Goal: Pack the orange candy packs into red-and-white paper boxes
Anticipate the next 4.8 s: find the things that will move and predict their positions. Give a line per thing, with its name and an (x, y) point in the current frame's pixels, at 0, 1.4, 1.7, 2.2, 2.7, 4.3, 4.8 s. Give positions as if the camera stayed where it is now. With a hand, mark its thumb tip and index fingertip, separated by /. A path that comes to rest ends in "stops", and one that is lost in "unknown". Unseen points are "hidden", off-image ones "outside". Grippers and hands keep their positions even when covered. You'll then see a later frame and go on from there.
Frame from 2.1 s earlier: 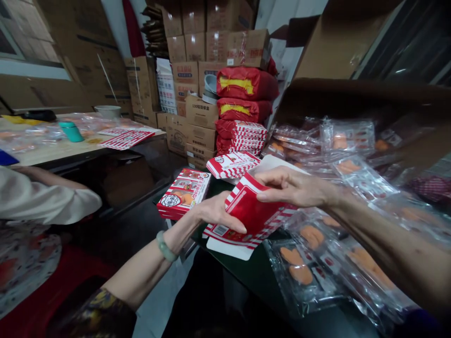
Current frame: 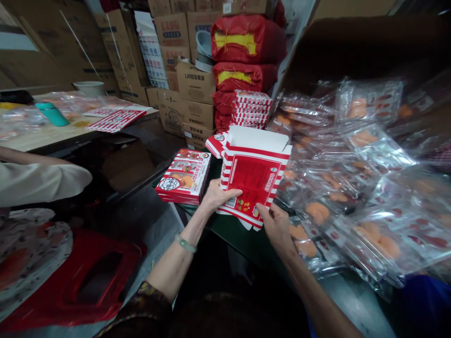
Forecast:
red-and-white paper box: (254, 178) (260, 194) (258, 194) (254, 198) (256, 200) hidden hidden
left hand: (245, 191)/(238, 184) (239, 179)/(239, 167) (234, 167)/(242, 169) (234, 170)/(235, 172) (251, 177)/(250, 171) unknown
right hand: (261, 202)/(259, 202) (280, 196)/(286, 184) (295, 185)/(295, 183) (298, 197)/(282, 186) (279, 188)/(277, 178) outside outside

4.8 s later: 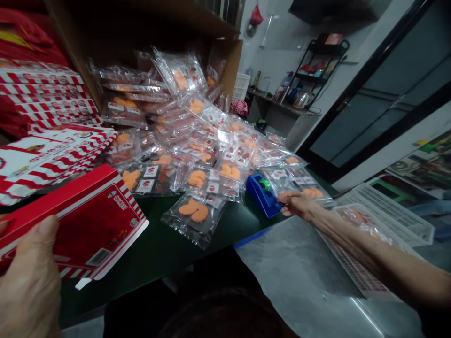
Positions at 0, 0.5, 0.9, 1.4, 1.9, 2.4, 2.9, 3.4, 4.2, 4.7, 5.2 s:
red-and-white paper box: hidden (86, 223) (49, 231) (79, 216) (29, 221) (111, 220) (90, 224) (104, 219) (108, 214) (89, 231) (78, 228)
clear pack of orange candy: (232, 163) (232, 163) (232, 163) (232, 163) (232, 163) (232, 163) (228, 158) (201, 149) (67, 109) (14, 170) (58, 202)
right hand: (276, 196)/(282, 198) (272, 227)/(280, 234) (48, 208)/(86, 228) (75, 193)/(87, 241) (127, 211)/(145, 199) (134, 187)/(135, 173) (194, 176)/(191, 169) unknown

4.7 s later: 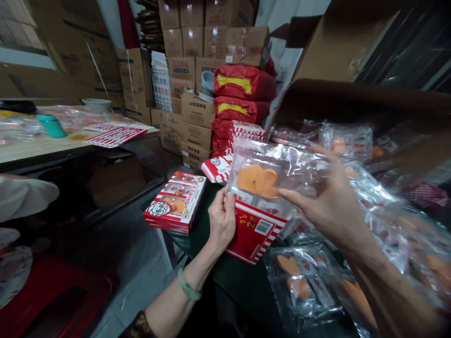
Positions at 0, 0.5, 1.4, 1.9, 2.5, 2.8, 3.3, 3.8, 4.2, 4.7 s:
clear pack of orange candy: (264, 185) (255, 203) hidden hidden hidden hidden hidden hidden hidden hidden
left hand: (229, 195)/(232, 190) (233, 197)/(236, 197) (237, 192)/(229, 187) (239, 200)/(239, 201) (237, 201)/(232, 205) (241, 201)/(231, 186) (234, 200)/(236, 202) (246, 206)/(246, 203) (244, 194)/(244, 198) (244, 207)/(254, 204)
right hand: (278, 188)/(286, 169) (270, 226)/(255, 208) (259, 214)/(244, 202) (253, 223)/(244, 217) (286, 214)/(292, 211) (294, 215)/(284, 207) (289, 218)/(289, 221) (274, 220)/(281, 215) (274, 206)/(278, 206) (284, 218)/(281, 216)

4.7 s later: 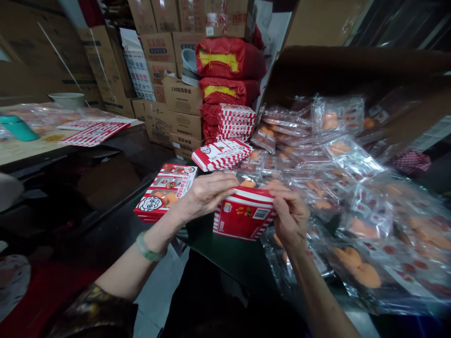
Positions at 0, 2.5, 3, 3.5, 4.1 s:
red-and-white paper box: (245, 213) hidden (250, 205) (252, 201) (252, 201)
right hand: (276, 199)/(273, 198) outside outside (252, 191)/(253, 212) (255, 207)/(243, 229)

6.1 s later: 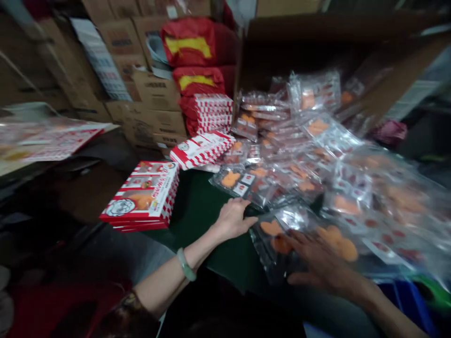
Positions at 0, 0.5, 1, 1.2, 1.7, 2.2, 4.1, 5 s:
red-and-white paper box: (202, 146) (202, 143) (208, 138) (204, 132) (233, 159) (246, 159) (226, 218) (206, 187)
bunch of flat red-and-white boxes: (204, 152) (203, 150) (209, 143) (205, 138) (239, 166) (254, 165) hidden (232, 151)
left hand: (255, 214)/(251, 200) (198, 151)/(192, 144) (202, 136)/(202, 140) (206, 136)/(204, 141) (227, 153)/(220, 149) (236, 152)/(231, 148) (214, 178)/(216, 178) (199, 206)/(208, 183)
right hand: (286, 266)/(275, 230) (212, 148)/(214, 151) (215, 138)/(222, 137) (211, 130)/(216, 129) (251, 148)/(253, 140) (268, 146)/(268, 139) (221, 179)/(232, 174) (221, 202)/(221, 192)

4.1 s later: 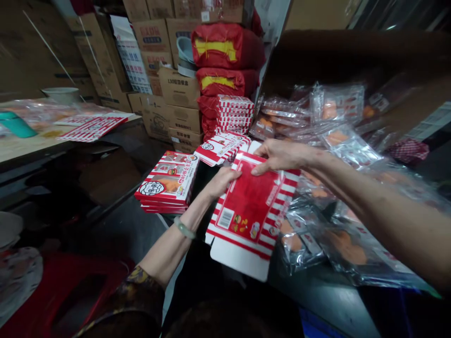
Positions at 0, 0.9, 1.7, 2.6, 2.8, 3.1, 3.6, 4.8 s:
red-and-white paper box: (250, 208) (241, 177) (254, 180) (245, 183) (243, 183) (247, 184) (247, 185) (245, 199)
left hand: (243, 172)/(242, 173) (235, 192)/(237, 175) (240, 199)/(235, 189) (223, 179)/(222, 160) (219, 170)/(215, 150) (223, 167)/(226, 157) (229, 158)/(226, 147) (249, 162)/(241, 166)
right hand: (248, 173)/(258, 171) (254, 191)/(250, 184) (254, 201)/(260, 197) (262, 186)/(271, 177) (264, 182)/(270, 174) (269, 179)/(275, 173) (274, 170)/(279, 158) (270, 182)/(259, 178)

